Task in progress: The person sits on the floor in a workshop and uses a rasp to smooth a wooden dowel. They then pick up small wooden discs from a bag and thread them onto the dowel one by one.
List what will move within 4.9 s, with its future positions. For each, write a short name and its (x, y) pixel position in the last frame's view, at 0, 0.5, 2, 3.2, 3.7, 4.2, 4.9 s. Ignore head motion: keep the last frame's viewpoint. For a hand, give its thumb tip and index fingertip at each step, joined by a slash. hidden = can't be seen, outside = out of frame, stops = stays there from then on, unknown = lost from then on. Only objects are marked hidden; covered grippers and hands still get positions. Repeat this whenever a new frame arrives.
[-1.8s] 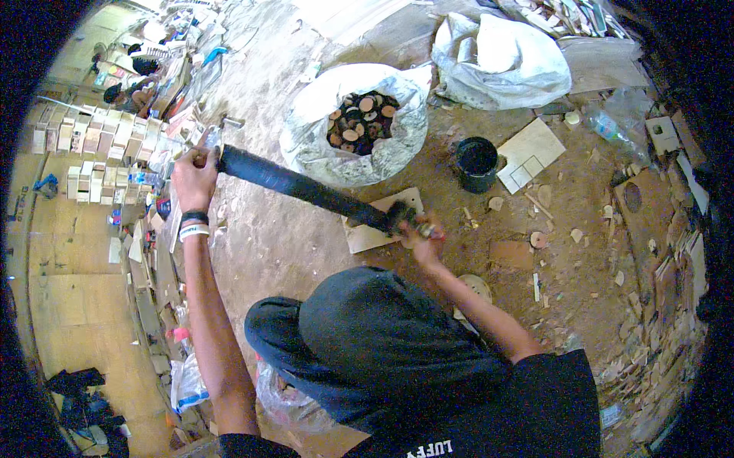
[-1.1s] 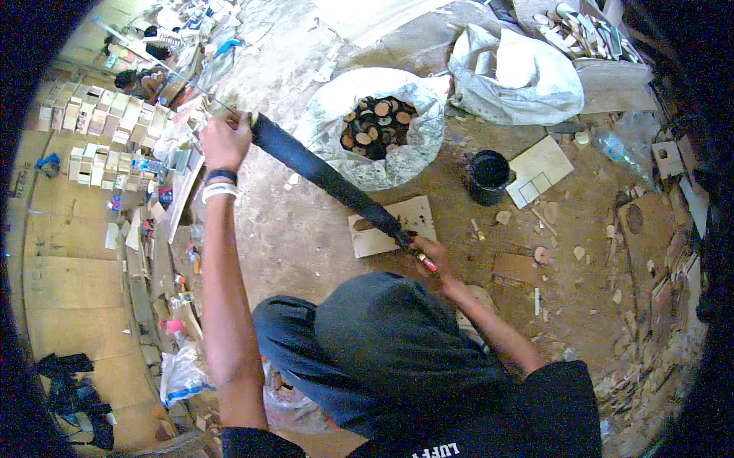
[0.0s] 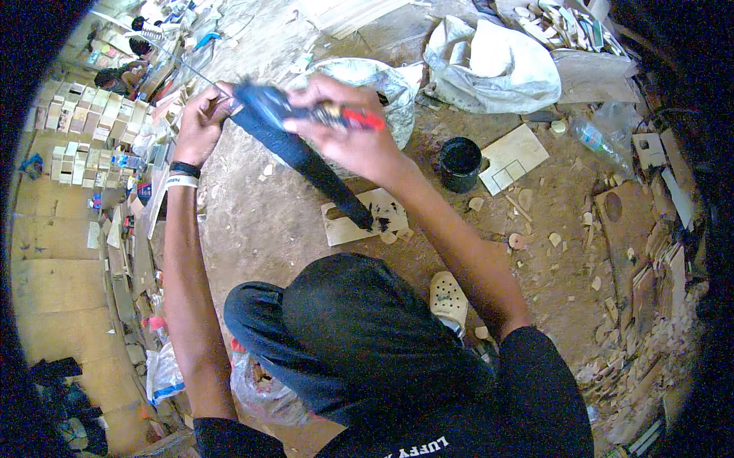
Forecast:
red-handled paintbrush: (312, 113) (394, 221) (421, 192) hidden hidden hidden hidden
long stack of black-painted wooden discs: (303, 158) (305, 160) (301, 168) hidden (339, 31) (685, 165) (356, 82)
thin metal rod: (206, 79) (204, 80) (206, 82) hidden (145, 36) (444, 112) outside
right hand: (300, 137)/(310, 124) (380, 224)/(383, 214) (420, 202)/(425, 191) (382, 71)/(371, 70) (566, 135)/(563, 133) unknown

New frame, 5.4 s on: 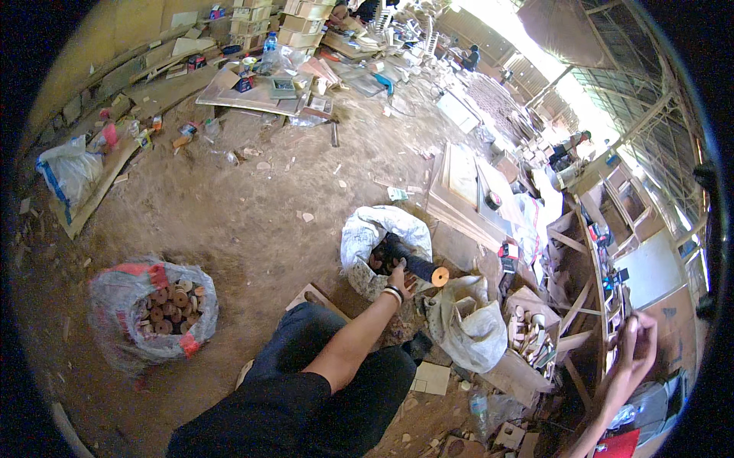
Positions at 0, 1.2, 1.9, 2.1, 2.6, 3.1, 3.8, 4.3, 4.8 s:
long stack of black-painted wooden discs: (415, 264) (443, 266) (396, 273) (421, 244) (405, 244) hidden hidden hidden hidden
thin metal rod: (550, 302) hidden hidden (609, 357) (619, 373) (622, 397) (517, 401) (353, 324) hidden
left hand: (402, 257)/(408, 267) (418, 260)/(422, 267) (399, 270)/(408, 273) (422, 251)/(423, 248) (404, 251)/(406, 248) (355, 254)/(348, 247) (389, 209)/(420, 212) (356, 339)/(365, 352) (191, 299)/(176, 289)

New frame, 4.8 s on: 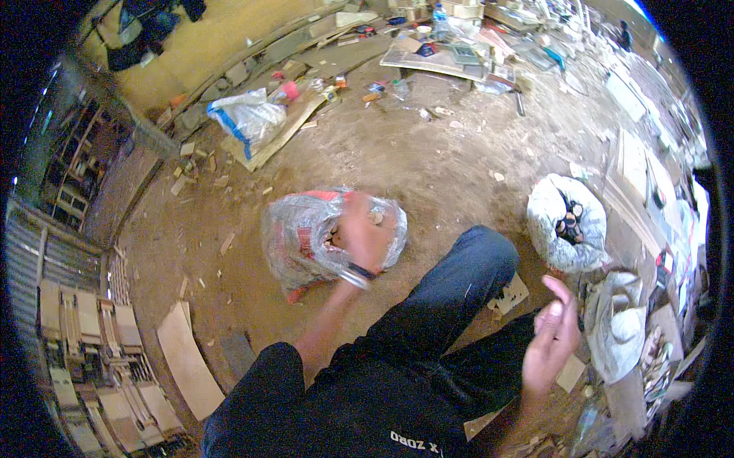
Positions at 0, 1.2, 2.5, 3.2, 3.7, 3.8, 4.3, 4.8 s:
thin metal rod: hidden (522, 261) (503, 281) (501, 286) stops
left hand: (392, 219)/(377, 209) (373, 246)/(369, 232) (353, 262)/(351, 245) (361, 266)/(358, 251) (360, 267)/(357, 250) (360, 267)/(362, 251) (369, 273)/(365, 255) (367, 257)/(364, 236)
right hand: (560, 299)/(549, 278) (539, 324)/(538, 307) (513, 338)/(512, 326) (515, 345)/(511, 333) (515, 347)/(511, 337) stops

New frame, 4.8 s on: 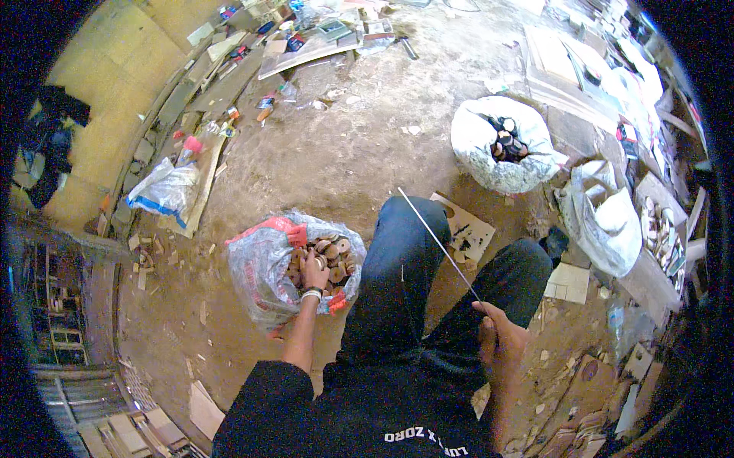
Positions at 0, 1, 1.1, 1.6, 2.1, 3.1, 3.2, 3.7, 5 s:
thin metal rod: (446, 253) (422, 271) (416, 269) (392, 299) (391, 299) (525, 342) (527, 339) (551, 287) (511, 281)
small stack of plain wooden discs: hidden (315, 259) (312, 255) (309, 259) (311, 254) (503, 329) (518, 331) hidden hidden
left hand: (323, 267)/(312, 249) (324, 260)/(313, 247) (318, 258)/(309, 245) (312, 273)/(306, 243) (319, 270)/(311, 230) (496, 305)/(516, 287) (516, 313)/(537, 292) (419, 247)/(437, 234) (323, 264)/(310, 255)
right hand: (486, 314)/(478, 304) (467, 323)/(459, 302) (464, 331)/(453, 301) (453, 344)/(424, 311) (456, 346)/(425, 313) (519, 342)/(520, 315) (533, 346)/(535, 315) (537, 329)/(530, 316) (519, 313)/(509, 312)

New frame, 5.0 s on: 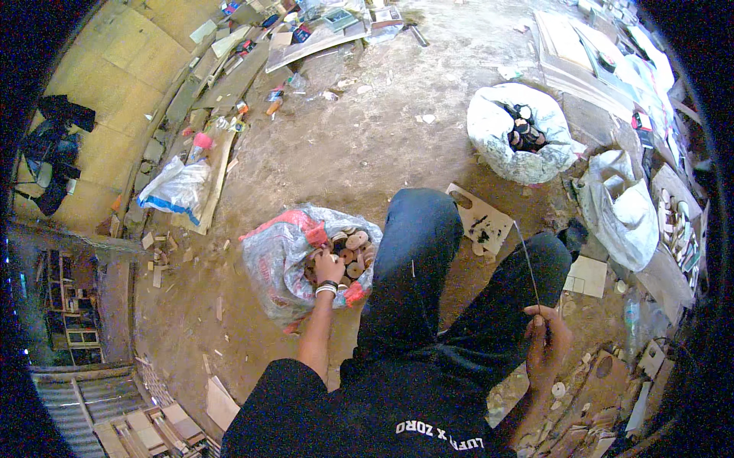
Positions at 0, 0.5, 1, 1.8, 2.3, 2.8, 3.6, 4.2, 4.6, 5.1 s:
thin metal rod: (532, 278) (536, 277) (511, 298) (432, 310) (487, 337) (504, 317) (531, 281) (543, 282) (540, 286) (547, 290)
small stack of plain wooden discs: hidden hidden (347, 263) (367, 270) (451, 313) hidden hidden hidden hidden hidden
left hand: (339, 257)/(326, 249) (354, 271)/(350, 257) (351, 262)/(348, 253) (380, 302)/(387, 259) (404, 284)/(462, 285) (523, 350)/(549, 291) (330, 297)/(313, 280) (283, 256)/(275, 253) (301, 274)/(276, 265) (267, 251)/(280, 246)
right hand: (539, 312)/(529, 310) (540, 317)/(531, 315) (523, 321)/(518, 308) (484, 357)/(460, 327) (494, 345)/(489, 329) (527, 365)/(533, 345) (533, 319)/(531, 312) (541, 322)/(539, 313) (540, 327)/(537, 320) (547, 330)/(545, 323)

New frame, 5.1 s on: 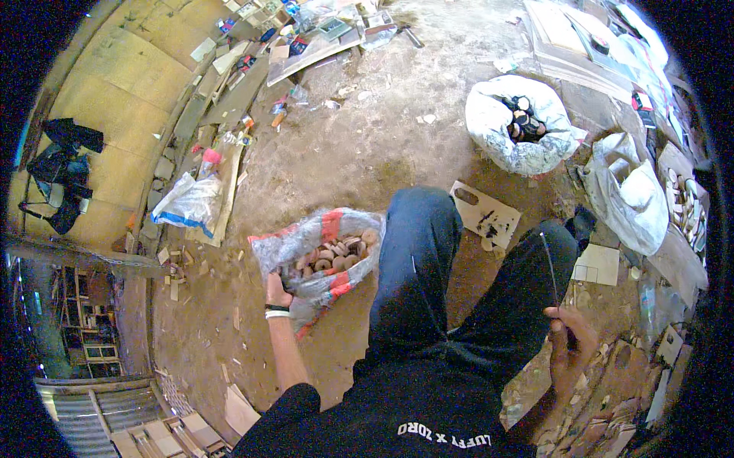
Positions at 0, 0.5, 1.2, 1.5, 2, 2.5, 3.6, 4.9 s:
thin metal rod: (553, 278) (546, 266) (570, 271) (571, 272) (566, 276) (567, 281) (548, 274) (425, 315)
clear and red plastic bag of wooden discs: (321, 261) (322, 267) (322, 277) stops
left hand: (280, 259)/(291, 253) (268, 276)/(276, 270) (283, 277)/(298, 278) (347, 284)/(333, 273) (348, 292)/(338, 276) (343, 281)/(331, 271) (366, 280)/(363, 272) (355, 296)/(361, 263)
right hand: (555, 319)/(552, 312) (551, 311)/(548, 303) (563, 309)/(561, 300) (562, 310)/(559, 299) (557, 315)/(556, 304) (559, 317)/(554, 310) (550, 316)/(548, 307) (483, 358)/(455, 327)

